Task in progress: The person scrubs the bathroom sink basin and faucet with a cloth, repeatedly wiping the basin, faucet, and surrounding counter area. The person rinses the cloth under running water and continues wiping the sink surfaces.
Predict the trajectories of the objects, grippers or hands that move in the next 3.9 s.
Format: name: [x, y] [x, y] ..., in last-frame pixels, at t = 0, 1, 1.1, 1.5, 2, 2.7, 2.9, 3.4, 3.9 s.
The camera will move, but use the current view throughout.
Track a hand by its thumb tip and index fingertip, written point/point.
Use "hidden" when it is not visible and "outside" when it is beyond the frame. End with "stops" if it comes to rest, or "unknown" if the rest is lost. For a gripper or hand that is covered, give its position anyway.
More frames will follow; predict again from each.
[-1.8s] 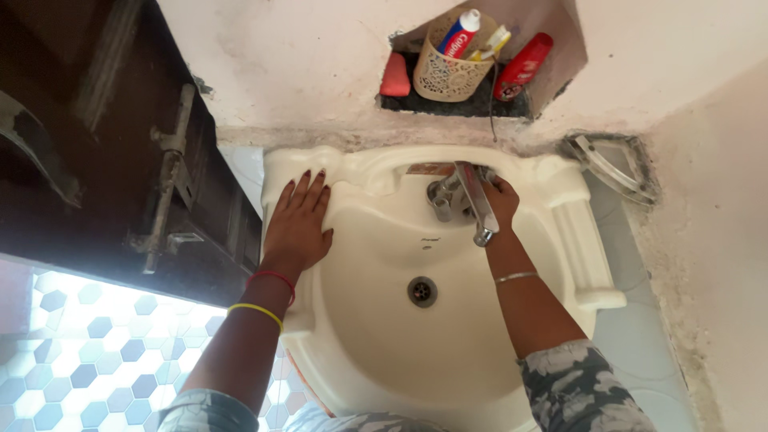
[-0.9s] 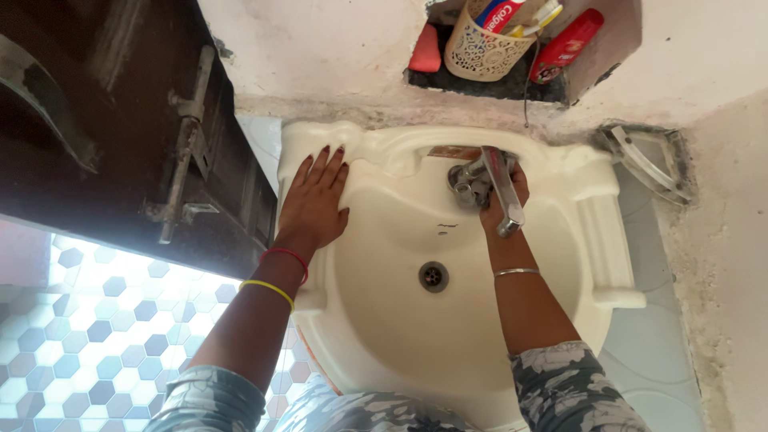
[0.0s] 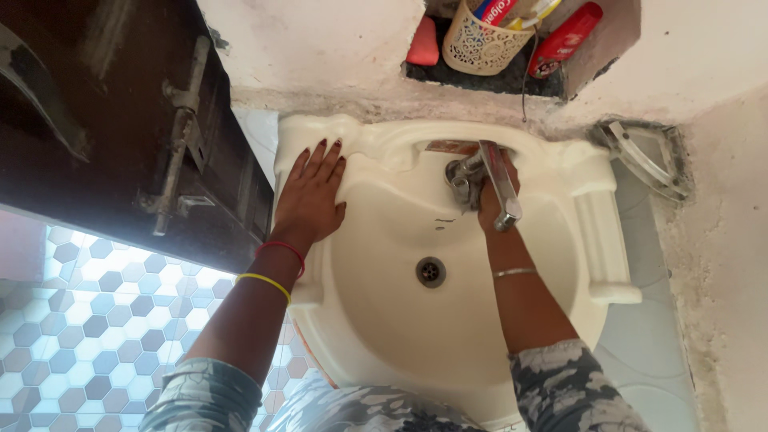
grey cleaning cloth: [475, 186] [477, 195] [471, 204] [406, 209] [421, 156] [425, 143] [425, 144] [450, 164] [435, 150]
right hand: [499, 154]/[487, 150] [467, 216]/[473, 194] [450, 229]/[461, 200] [418, 208]/[421, 169] [410, 172]/[416, 151] [418, 176]/[438, 138] [407, 176]/[436, 144] [428, 184]/[439, 163] [422, 185]/[433, 166]

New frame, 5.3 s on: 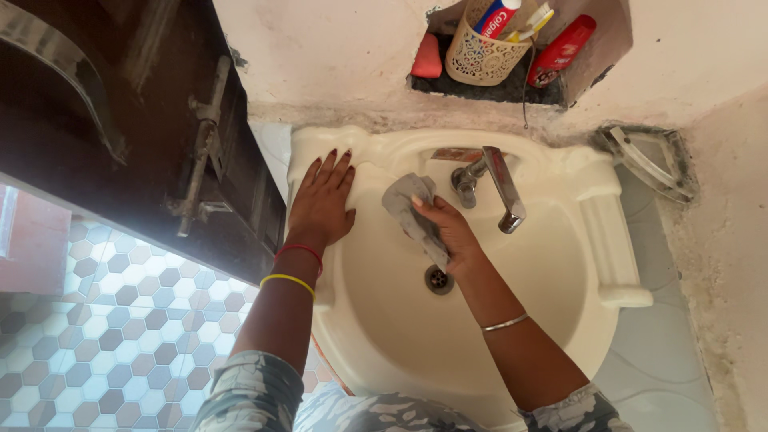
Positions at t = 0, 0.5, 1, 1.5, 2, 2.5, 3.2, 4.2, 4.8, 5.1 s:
grey cleaning cloth: [412, 210] [437, 140] [430, 161] [439, 155] [443, 163] [429, 162] [448, 175] [432, 183] [452, 146] [423, 170]
right hand: [416, 198]/[407, 196] [441, 157]/[440, 140] [431, 177]/[426, 158] [425, 175]/[431, 167] [422, 186]/[437, 175] [423, 190]/[423, 162] [424, 194]/[431, 184] [426, 203]/[430, 182] [440, 170]/[446, 154] [428, 176]/[440, 152]

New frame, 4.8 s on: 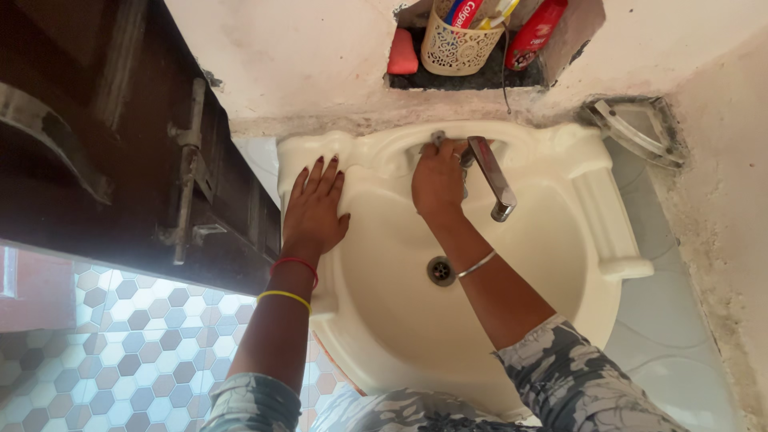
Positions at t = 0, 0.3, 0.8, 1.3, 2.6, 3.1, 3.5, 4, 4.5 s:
grey cleaning cloth: [437, 142] [411, 168] [419, 156] [430, 152] [384, 186] [427, 164] [427, 159] [425, 191] [424, 169]
right hand: [427, 167]/[431, 150] [417, 174]/[426, 148] [408, 180]/[404, 163] [416, 171]/[422, 154] [398, 217]/[379, 191] [412, 196]/[422, 158] [411, 187]/[426, 159] [418, 220]/[429, 190] [415, 199]/[414, 167]

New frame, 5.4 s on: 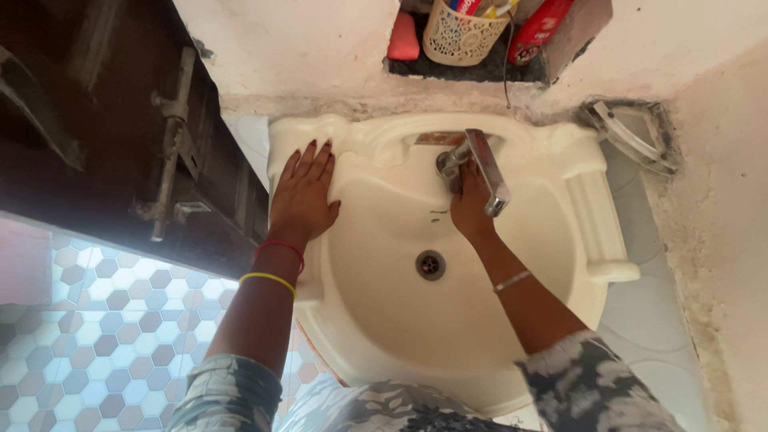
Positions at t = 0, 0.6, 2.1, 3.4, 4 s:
grey cleaning cloth: [457, 174] [463, 178] [457, 176] [527, 169] [539, 185]
right hand: [467, 184]/[465, 152] [503, 205]/[488, 178] [469, 195]/[470, 164] [508, 186]/[513, 155] [544, 180]/[546, 151]

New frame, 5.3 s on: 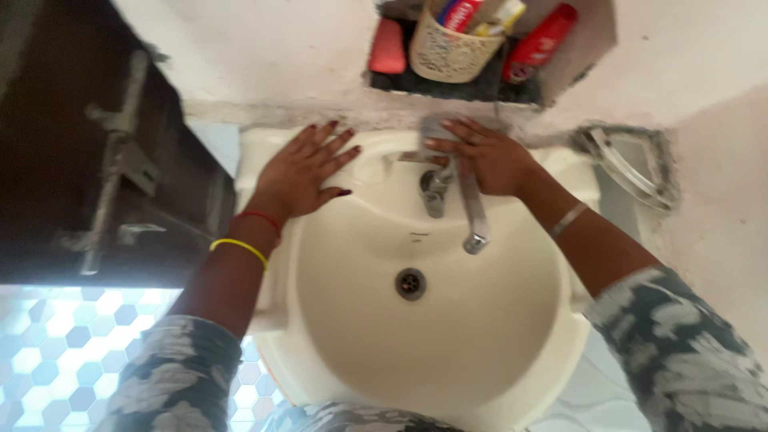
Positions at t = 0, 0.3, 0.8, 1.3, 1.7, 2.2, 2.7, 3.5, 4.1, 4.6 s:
grey cleaning cloth: [442, 130] [498, 143] [473, 131] [460, 133] [532, 178] [433, 295] [336, 199] [378, 143] [415, 128] [400, 138]
left hand: [349, 194]/[359, 146] [351, 192]/[361, 144] [352, 190]/[361, 143] [354, 190]/[364, 142] [357, 188]/[368, 140] [396, 270]/[388, 239] [344, 195]/[339, 187] [366, 178]/[376, 146] [426, 155]/[428, 135] [409, 157]/[416, 142]
right hand: [465, 163]/[435, 146] [508, 186]/[487, 163] [482, 175]/[464, 157] [469, 176]/[456, 161] [516, 210]/[518, 183] [445, 279]/[442, 256] [445, 242]/[441, 216] [454, 192]/[475, 156] stops

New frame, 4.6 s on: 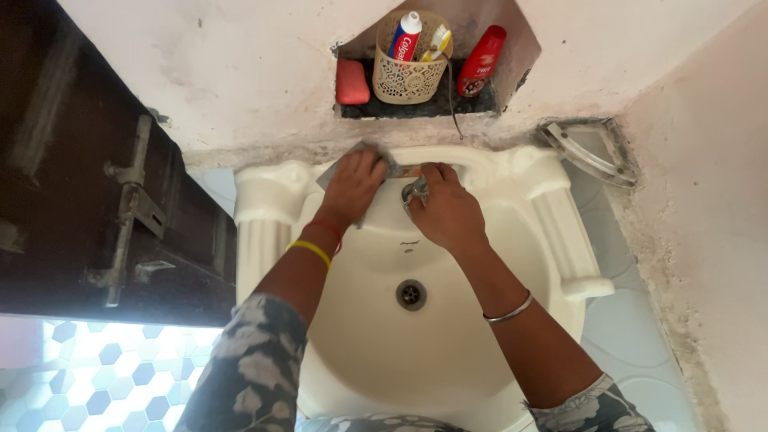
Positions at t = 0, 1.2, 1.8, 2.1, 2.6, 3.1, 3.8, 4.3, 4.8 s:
grey cleaning cloth: [366, 163] [386, 164] [367, 178] [356, 193] [344, 223] [408, 156] [369, 167] [370, 171] [359, 193]
left hand: [377, 178]/[381, 165] [382, 175]/[389, 157] [372, 197]/[378, 182] [372, 201]/[370, 183] [372, 207]/[371, 196] [400, 175]/[413, 151] [375, 184]/[382, 163] [374, 185]/[376, 171] [363, 187]/[351, 175]

